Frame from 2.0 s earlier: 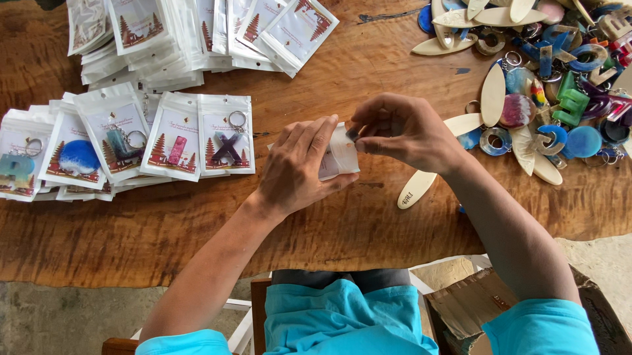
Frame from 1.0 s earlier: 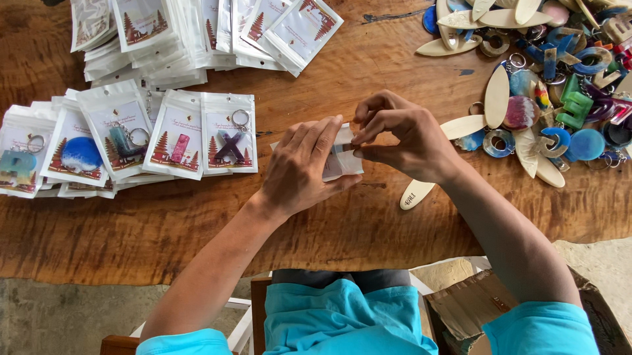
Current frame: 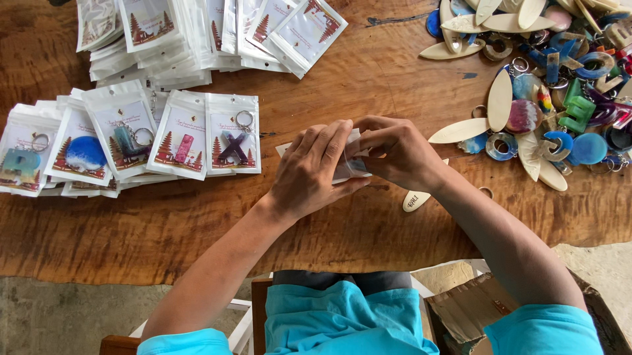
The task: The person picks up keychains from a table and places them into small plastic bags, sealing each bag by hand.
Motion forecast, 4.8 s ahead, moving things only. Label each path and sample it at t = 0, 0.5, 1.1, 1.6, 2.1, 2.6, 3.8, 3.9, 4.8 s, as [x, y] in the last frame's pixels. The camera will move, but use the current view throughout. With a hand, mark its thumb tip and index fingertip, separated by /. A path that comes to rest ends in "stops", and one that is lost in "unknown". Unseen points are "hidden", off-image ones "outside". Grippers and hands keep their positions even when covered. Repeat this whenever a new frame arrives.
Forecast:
zip bag with printed card: [330, 155] [335, 143] [340, 137] [351, 150] [351, 150] [347, 135] [324, 162] [319, 160] [229, 138]
orange and teal resin keychain: [348, 158] [340, 149] [342, 145] [336, 153] [334, 148] [330, 138] [314, 179] [308, 179] [232, 154]
left hand: [369, 179]/[351, 122] [310, 126]/[292, 95] [338, 158]/[325, 120] [341, 165]/[337, 133] [331, 151]/[340, 129] [329, 139]/[330, 120] [322, 143]/[329, 144] [317, 138]/[324, 140] [176, 129]/[165, 112]
right hand: [352, 157]/[340, 156] [356, 153]/[351, 147] [356, 147]/[359, 119] [355, 159]/[352, 148] [349, 154]/[350, 149] [377, 123]/[373, 128] [354, 152]/[366, 170] [352, 153]/[358, 165] [260, 121]/[267, 138]

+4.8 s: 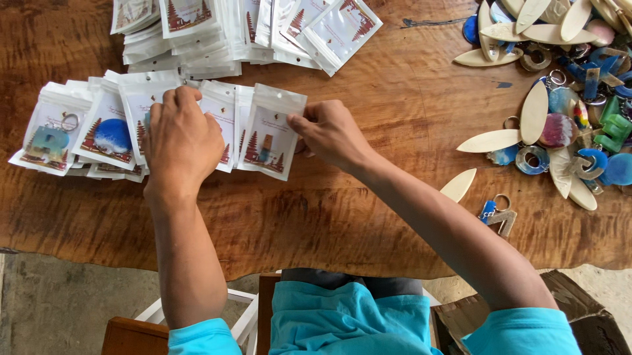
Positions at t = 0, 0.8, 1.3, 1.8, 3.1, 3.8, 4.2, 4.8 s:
zip bag with printed card: [272, 132] [245, 149] [231, 138] stops
orange and teal resin keychain: [266, 148] [247, 165] hidden hidden hidden [215, 155] stops
zip bag with printed card: [342, 33] [342, 33] [342, 33] [342, 33] [352, 25] [378, 170] [377, 156] [367, 158]
left hand: [207, 118]/[196, 101] [231, 113]/[209, 89] [221, 107]/[197, 85] [229, 114]/[208, 84] [245, 91]/[228, 70] [395, 205]/[393, 136] [388, 191]/[390, 127] [395, 191]/[388, 128]
right hand: [291, 117]/[296, 134] [260, 126]/[276, 132] [241, 117]/[253, 125] [250, 123]/[264, 108] [373, 45]/[368, 57] [412, 162]/[390, 162] [415, 152]/[400, 121] [395, 163]/[400, 172]

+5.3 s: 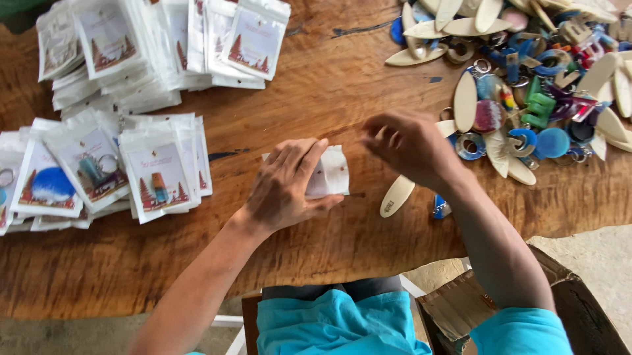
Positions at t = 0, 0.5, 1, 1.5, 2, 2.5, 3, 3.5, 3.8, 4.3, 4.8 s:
zip bag with printed card: [314, 172] [320, 171] [316, 167] [305, 164] [306, 167] [307, 169] [312, 173] [319, 180] [321, 166] stops
wooden surfboard keychain: [444, 128] [427, 133] [385, 130] [373, 154] [355, 173] [348, 174] [332, 174] [335, 184] [320, 167] [318, 163] [314, 161]
left hand: [343, 198]/[324, 142] [347, 195]/[330, 142] [342, 193]/[323, 136] [336, 187]/[316, 133] [341, 190]/[319, 135] [342, 191]/[320, 137] [346, 196]/[327, 143] [353, 202]/[338, 151] [309, 172]/[286, 119] [293, 161]/[303, 144] [302, 163]/[305, 153]
right hand: [365, 145]/[366, 134] [438, 148]/[426, 122] [388, 135]/[377, 140] [377, 154]/[366, 157] [355, 172]/[352, 173] [366, 175]/[347, 163] [351, 180]/[348, 165] [346, 190]/[333, 156] [354, 183]/[348, 176] [342, 183]/[350, 175] [341, 185]/[350, 176]

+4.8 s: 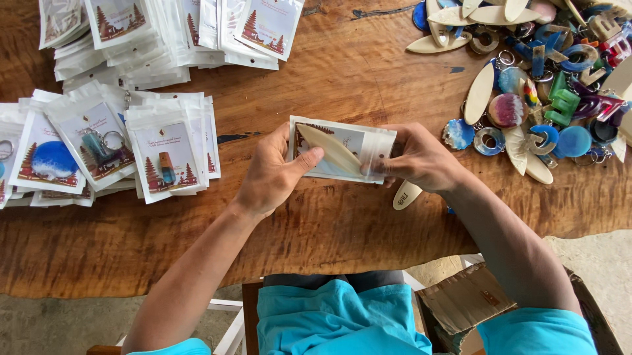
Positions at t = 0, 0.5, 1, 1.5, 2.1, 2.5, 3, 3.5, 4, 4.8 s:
zip bag with printed card: [342, 150] [332, 138] [345, 189] [337, 184] [327, 165] [257, 137] [249, 135] [239, 131] [246, 133] [246, 133]
wooden surfboard keychain: [330, 149] [325, 140] [344, 195] [335, 190] [326, 170] [257, 137] [256, 128] [245, 121] hidden hidden
zip bag with printed card: [269, 24] [269, 24] [269, 24] [269, 24] [269, 24] [269, 24] [269, 24] [269, 24] [278, 5] [277, 2]
left hand: [322, 150]/[325, 139] [314, 138]/[314, 130] [349, 175]/[346, 172] [334, 161]/[335, 172] [326, 171]/[323, 156] [265, 141]/[238, 108] [277, 156]/[273, 128] [269, 157]/[258, 117] [301, 48]/outside [253, 18]/outside
right hand: [360, 174]/[370, 165] [366, 158]/[364, 148] [360, 173]/[366, 181] [364, 171]/[361, 174] [361, 165]/[367, 174] [358, 166]/[350, 152] [357, 168]/[347, 156] [357, 169]/[350, 159] [354, 167]/[346, 159] [351, 169]/[343, 160]

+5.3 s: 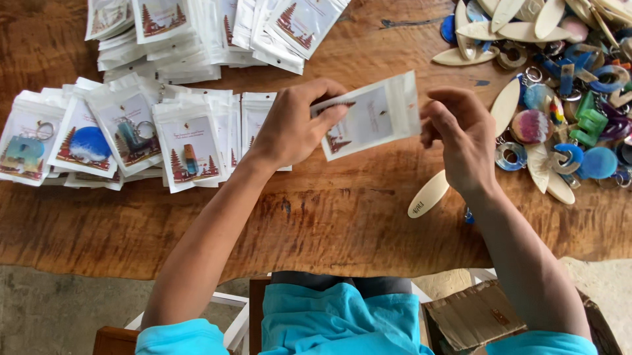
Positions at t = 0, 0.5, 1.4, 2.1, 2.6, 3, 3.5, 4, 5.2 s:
zip bag with printed card: [365, 115] [364, 149] [368, 162] [366, 167] [361, 169] [363, 170] [362, 165] [368, 162] [348, 152]
wooden surfboard keychain: [505, 104] [505, 104] [505, 104] [505, 104] [505, 104] [505, 104] [505, 104] [510, 93] [394, 161]
left hand: [346, 108]/[350, 97] [377, 178]/[366, 110] [381, 191]/[373, 127] [383, 191]/[377, 134] [385, 198]/[379, 140] [387, 199]/[386, 142] [386, 199]/[379, 142] [384, 196]/[377, 136] [379, 181]/[367, 124]
right hand: [434, 103]/[431, 96] [384, 149]/[384, 153] [379, 163]/[389, 172] [376, 167]/[385, 175] [375, 169]/[380, 171] [375, 166]/[381, 160] [450, 110]/[468, 98] [496, 109]/[515, 97] [401, 162]/[389, 155]

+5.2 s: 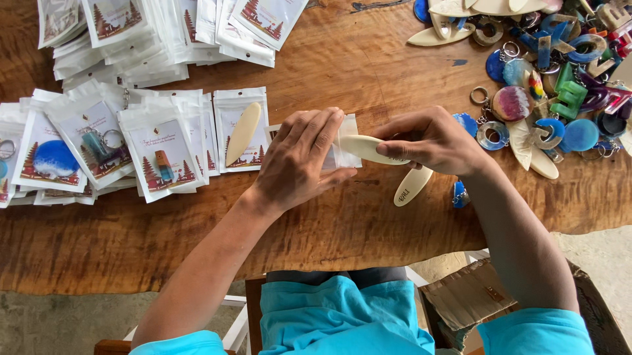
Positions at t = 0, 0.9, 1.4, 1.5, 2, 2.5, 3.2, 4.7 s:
zip bag with printed card: [324, 144] [330, 154] [341, 161] [341, 161] [344, 145] [351, 152] [348, 138] [246, 140]
wooden surfboard keychain: [374, 150] [351, 159] [348, 168] [348, 169] [339, 146] [338, 150] [350, 143] [249, 137]
left hand: [361, 171]/[342, 114] [365, 181]/[353, 126] [376, 190]/[370, 137] [376, 191]/[370, 139] [313, 145]/[325, 115] [313, 148]/[328, 123] [319, 147]/[321, 123] [262, 133]/[235, 82]
right hand: [380, 150]/[368, 144] [380, 173]/[366, 157] [369, 178]/[361, 151] [367, 180]/[356, 162] [373, 163]/[374, 154] [365, 175]/[368, 166] [378, 134]/[382, 141] [381, 129]/[380, 133]

